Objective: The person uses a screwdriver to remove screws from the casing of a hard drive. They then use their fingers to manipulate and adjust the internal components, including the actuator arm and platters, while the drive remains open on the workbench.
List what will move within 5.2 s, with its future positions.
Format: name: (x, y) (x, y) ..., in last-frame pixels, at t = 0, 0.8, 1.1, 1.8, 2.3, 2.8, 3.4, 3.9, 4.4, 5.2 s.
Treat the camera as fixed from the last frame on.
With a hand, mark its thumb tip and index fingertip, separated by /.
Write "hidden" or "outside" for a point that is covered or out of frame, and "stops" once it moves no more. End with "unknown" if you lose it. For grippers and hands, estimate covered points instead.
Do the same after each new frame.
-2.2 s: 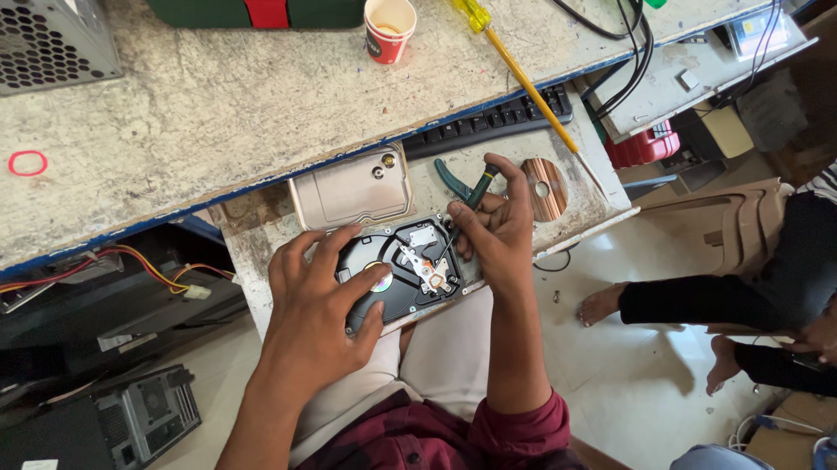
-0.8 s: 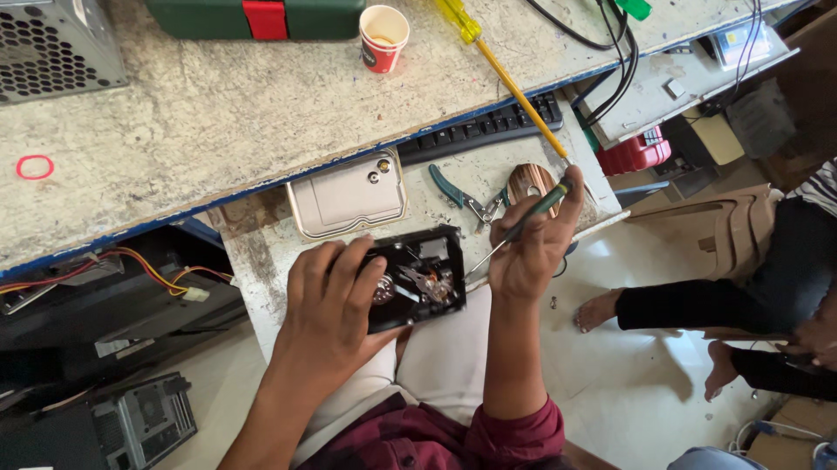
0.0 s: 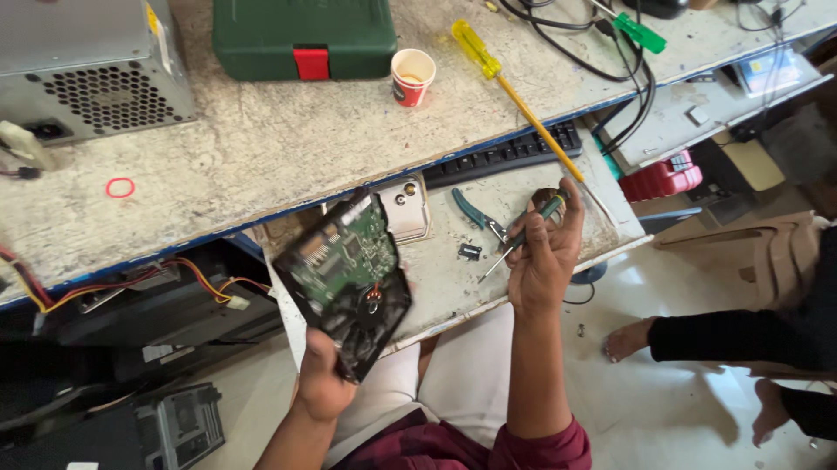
open black hard drive: (343, 282) (373, 282) (375, 283) (379, 287) (379, 283) (380, 283) (377, 283) (375, 284) (375, 284) (407, 286)
left hand: (319, 333)/(367, 260) (306, 295)/(398, 260) (310, 293)/(402, 260) (318, 297)/(398, 274) (313, 290)/(407, 262) (313, 291)/(407, 262) (316, 296)/(404, 263) (303, 290)/(407, 261) (305, 290)/(405, 260) (438, 344)/(369, 262)

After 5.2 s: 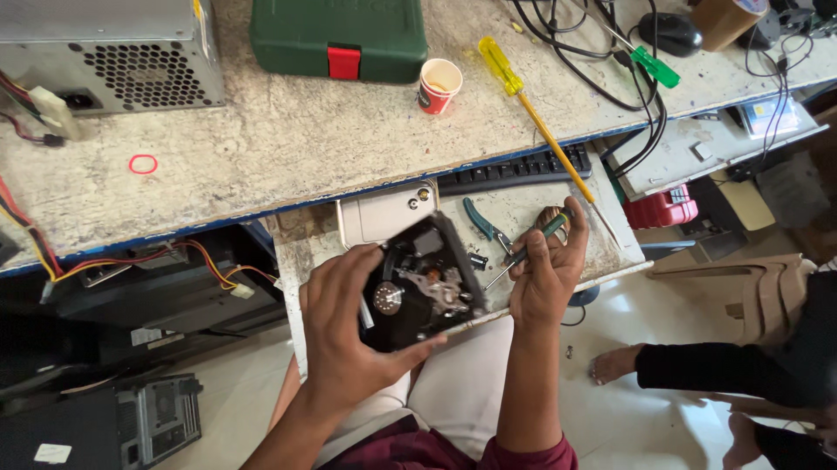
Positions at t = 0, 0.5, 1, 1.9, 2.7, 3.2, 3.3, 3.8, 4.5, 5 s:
open black hard drive: (413, 286) (428, 290) (418, 286) (344, 269) (410, 281) (426, 284) (425, 285) (402, 274) (386, 277) (385, 275)
small dark green screwdriver: (527, 249) (531, 246) (526, 252) (519, 250) (522, 247) (525, 247) (524, 244) (517, 243) (517, 307) (491, 301)
left hand: (439, 345)/(379, 259) (437, 340)/(416, 285) (437, 356)/(407, 289) (308, 326)/(348, 258) (440, 340)/(401, 290) (443, 339)/(417, 295) (443, 339)/(416, 295) (406, 339)/(390, 282) (368, 330)/(372, 259) (371, 327)/(374, 258)
right hand: (533, 232)/(568, 202) (532, 232)/(569, 201) (531, 232)/(567, 201) (525, 231)/(560, 200) (527, 230)/(563, 201) (528, 230)/(564, 202) (526, 228)/(562, 201) (531, 229)/(574, 204) (510, 310)/(634, 309) (476, 301)/(569, 305)

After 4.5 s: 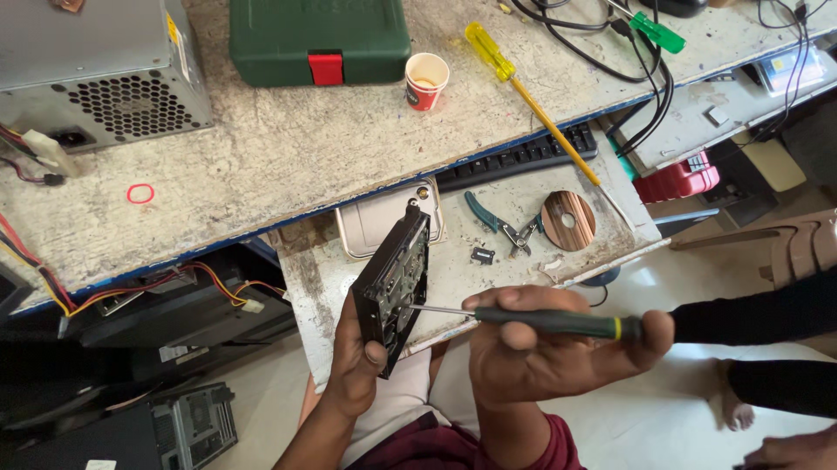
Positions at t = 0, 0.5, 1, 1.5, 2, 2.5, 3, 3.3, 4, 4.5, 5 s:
open black hard drive: (392, 290) (391, 288) (395, 277) (418, 287) (407, 275) (401, 274) (404, 276) (406, 275) (405, 278) (406, 279) (392, 271)
small dark green screwdriver: (530, 319) (492, 312) (501, 304) (521, 280) (509, 270) (504, 274) (499, 279) (498, 278) (506, 277) (507, 278) (503, 272)
left hand: (376, 349)/(377, 271) (379, 345)/(380, 270) (394, 341)/(385, 287) (447, 346)/(404, 295) (441, 327)/(396, 286) (437, 324)/(391, 286) (439, 325)/(392, 286) (440, 325)/(392, 286) (438, 326)/(393, 286) (440, 327)/(395, 287) (426, 317)/(380, 278)
right hand: (522, 325)/(660, 313) (484, 316)/(587, 313) (529, 304)/(575, 304) (546, 273)/(547, 260) (526, 270)/(517, 248) (508, 273)/(514, 252) (517, 267)/(510, 251) (511, 270)/(509, 254) (510, 270)/(512, 259) (510, 281)/(519, 253) (504, 279)/(510, 266)

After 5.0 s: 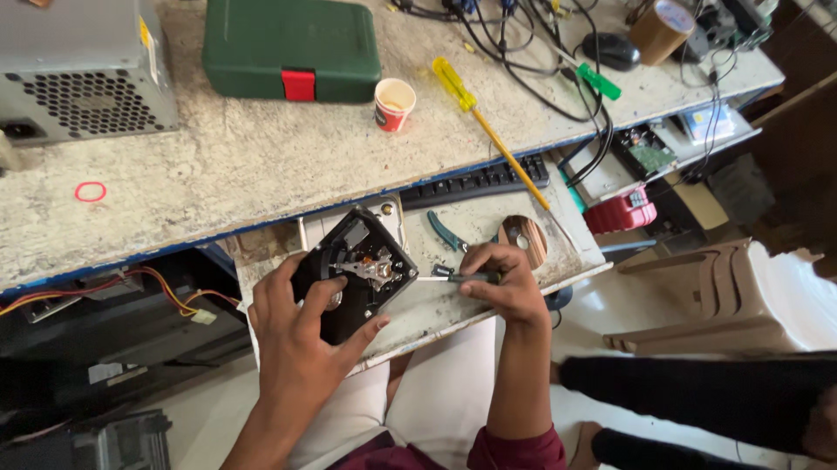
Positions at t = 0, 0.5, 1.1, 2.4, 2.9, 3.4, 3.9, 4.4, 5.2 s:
open black hard drive: (354, 277) (358, 277) (378, 291) (372, 308) (369, 306) (371, 309) (375, 303) stops
small dark green screwdriver: (460, 278) (471, 269) (488, 244) (426, 258) (426, 258) (426, 258) (463, 266) (452, 273) (465, 264)
left hand: (386, 323)/(342, 284) (385, 323)/(344, 285) (396, 340)/(366, 298) (391, 353)/(366, 286) (389, 354)/(363, 287) (387, 352)/(361, 291) (396, 353)/(364, 290) (392, 353)/(365, 292) (392, 345)/(369, 289)
right hand: (464, 289)/(469, 277) (470, 284)/(482, 274) (487, 265)/(502, 256) (429, 316)/(442, 295) (408, 320)/(415, 290) (425, 292)/(434, 279) (509, 251)/(477, 263) (478, 262)/(461, 276) (502, 238)/(508, 226)

